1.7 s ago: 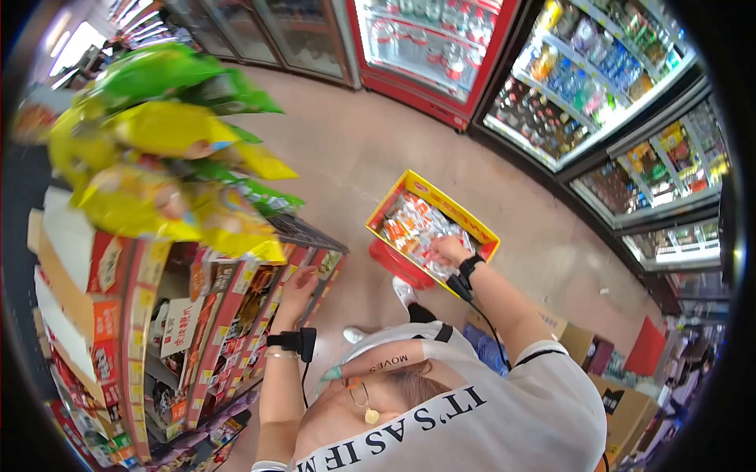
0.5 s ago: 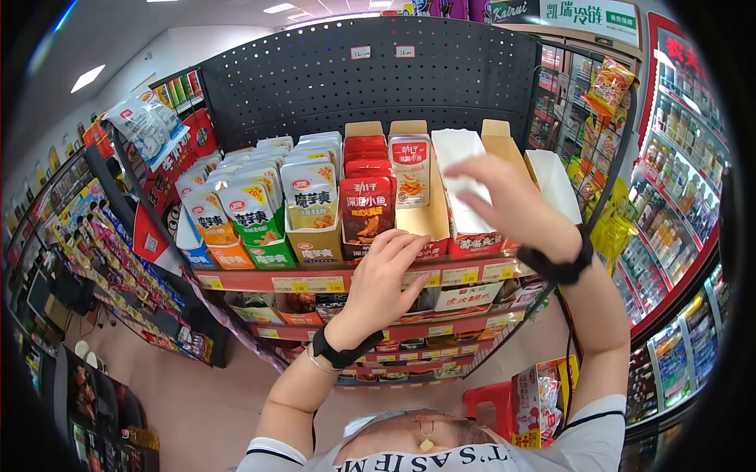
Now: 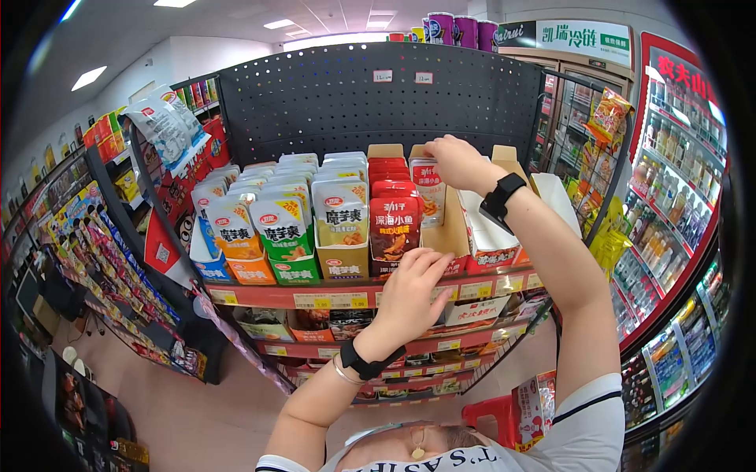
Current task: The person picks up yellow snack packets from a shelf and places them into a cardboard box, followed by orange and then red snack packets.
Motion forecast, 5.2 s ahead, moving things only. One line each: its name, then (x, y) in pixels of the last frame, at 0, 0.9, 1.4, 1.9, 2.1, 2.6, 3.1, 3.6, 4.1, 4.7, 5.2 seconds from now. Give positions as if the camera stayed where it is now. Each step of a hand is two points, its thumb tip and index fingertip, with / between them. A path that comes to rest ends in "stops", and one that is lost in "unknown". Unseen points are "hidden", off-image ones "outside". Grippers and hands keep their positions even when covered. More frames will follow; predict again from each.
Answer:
white and red snack packets: (428, 191) (445, 197) (535, 315) (521, 375) (532, 383) (564, 391) (566, 417) (539, 434) (573, 419) hidden hidden
white and red snack packets: hidden hidden hidden hidden hidden (550, 377) (549, 395) (540, 396) (550, 410) (560, 424) (548, 428)
left hand: (448, 290)/(452, 256) (449, 291)/(449, 255) (440, 290)/(464, 281) (507, 373)/(511, 378) (521, 382)/(520, 386) (553, 388)/(550, 389) (551, 396)/(546, 402) (543, 397)/(537, 401) (553, 410)/(545, 409) (524, 398)/(519, 396) (519, 382)/(514, 380)
right hand: (443, 165)/(432, 157) (459, 176)/(460, 172) (564, 281)/(555, 279) (531, 354)/(524, 354) (544, 370)/(540, 366) (561, 392)/(557, 388) (560, 419)/(560, 416) (537, 436)/(536, 435) (565, 414)/(555, 415) (567, 423)/(567, 420) (557, 427)/(556, 426)

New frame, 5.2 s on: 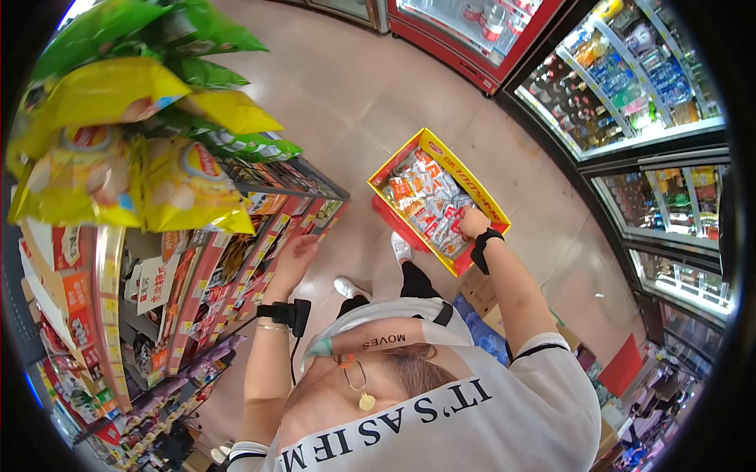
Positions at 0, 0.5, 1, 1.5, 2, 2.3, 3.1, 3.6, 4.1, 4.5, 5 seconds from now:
dark red snack packets: (73, 363) (73, 363) (73, 363) (73, 363) (73, 363) (73, 363) (85, 368) (85, 369) (77, 375) (98, 404) (186, 358)
dark red snack packets: hidden hidden hidden hidden hidden hidden (67, 396) (66, 393) hidden (80, 427) (178, 393)
left hand: (316, 248)/(316, 240) (261, 275)/(260, 262) (213, 345)/(210, 333) (125, 416)/(116, 412) (91, 415)/(81, 415) (86, 411)/(74, 411) (83, 403)/(79, 400) (84, 405)/(78, 401) (80, 412)/(75, 409) (96, 437)/(91, 432) (153, 371)/(157, 369)
right hand: (462, 222)/(463, 218) (394, 219)/(393, 209) (315, 271)/(312, 259) (137, 388)/(127, 385) (68, 373)/(52, 369) (72, 385)/(60, 384) (57, 362)/(49, 357) (65, 376)/(56, 369) unknown

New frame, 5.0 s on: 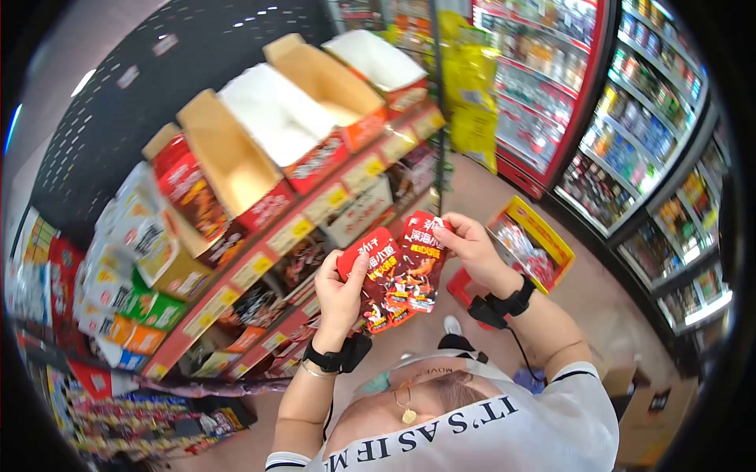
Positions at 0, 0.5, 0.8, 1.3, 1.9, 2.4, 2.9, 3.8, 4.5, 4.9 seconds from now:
dark red snack packets: (377, 281) (458, 265) (483, 247) (500, 234) (501, 241) (515, 247) (509, 257) hidden hidden hidden
dark red snack packets: (419, 261) (502, 259) (528, 238) (534, 245) (517, 245) (529, 229) hidden hidden hidden hidden
left hand: (363, 256)/(360, 263) (464, 230)/(459, 239) (490, 215)/(485, 225) (500, 208)/(499, 216) (496, 222)/(495, 228) (507, 226)/(502, 232) (469, 238)/(463, 243) (422, 241)/(417, 239) (174, 247)/(168, 228) (139, 266)/(133, 247)
right hand: (438, 228)/(433, 234) (516, 242)/(510, 248) (541, 229)/(535, 233) (542, 246)/(539, 250) (524, 252)/(523, 255) (525, 243)/(522, 242) (519, 255)/(519, 253) (494, 232)/(491, 231) (321, 239)/(302, 229) (189, 177)/(164, 159)

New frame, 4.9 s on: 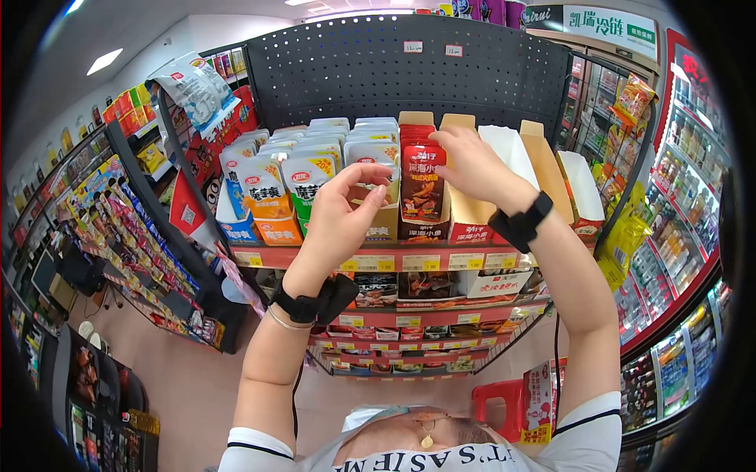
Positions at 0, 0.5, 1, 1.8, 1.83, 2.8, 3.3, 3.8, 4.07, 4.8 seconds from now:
dark red snack packets: (423, 182) (423, 182) (423, 182) (427, 193) (428, 195) (430, 206) (435, 214) (432, 210) (432, 210) (425, 174)
dark red snack packets: hidden hidden hidden (413, 150) (413, 150) (413, 150) (422, 166) (418, 161) (420, 161) (445, 128)
left hand: (385, 190)/(388, 174) (383, 187)/(388, 175) (385, 205)/(390, 193) (404, 199)/(406, 166) (406, 198)/(407, 165) (417, 199)/(414, 182) (422, 214)/(426, 201) (419, 213)/(422, 196) (418, 212)/(418, 199) (405, 174)/(396, 171)
right hand: (443, 168)/(434, 139) (439, 171)/(435, 153) (421, 182)/(420, 154) (437, 188)/(430, 167) (439, 190)/(431, 168) (434, 179)/(432, 177) (438, 159)/(430, 148) (432, 161)/(425, 142) (434, 164)/(429, 143) (470, 129)/(472, 127)

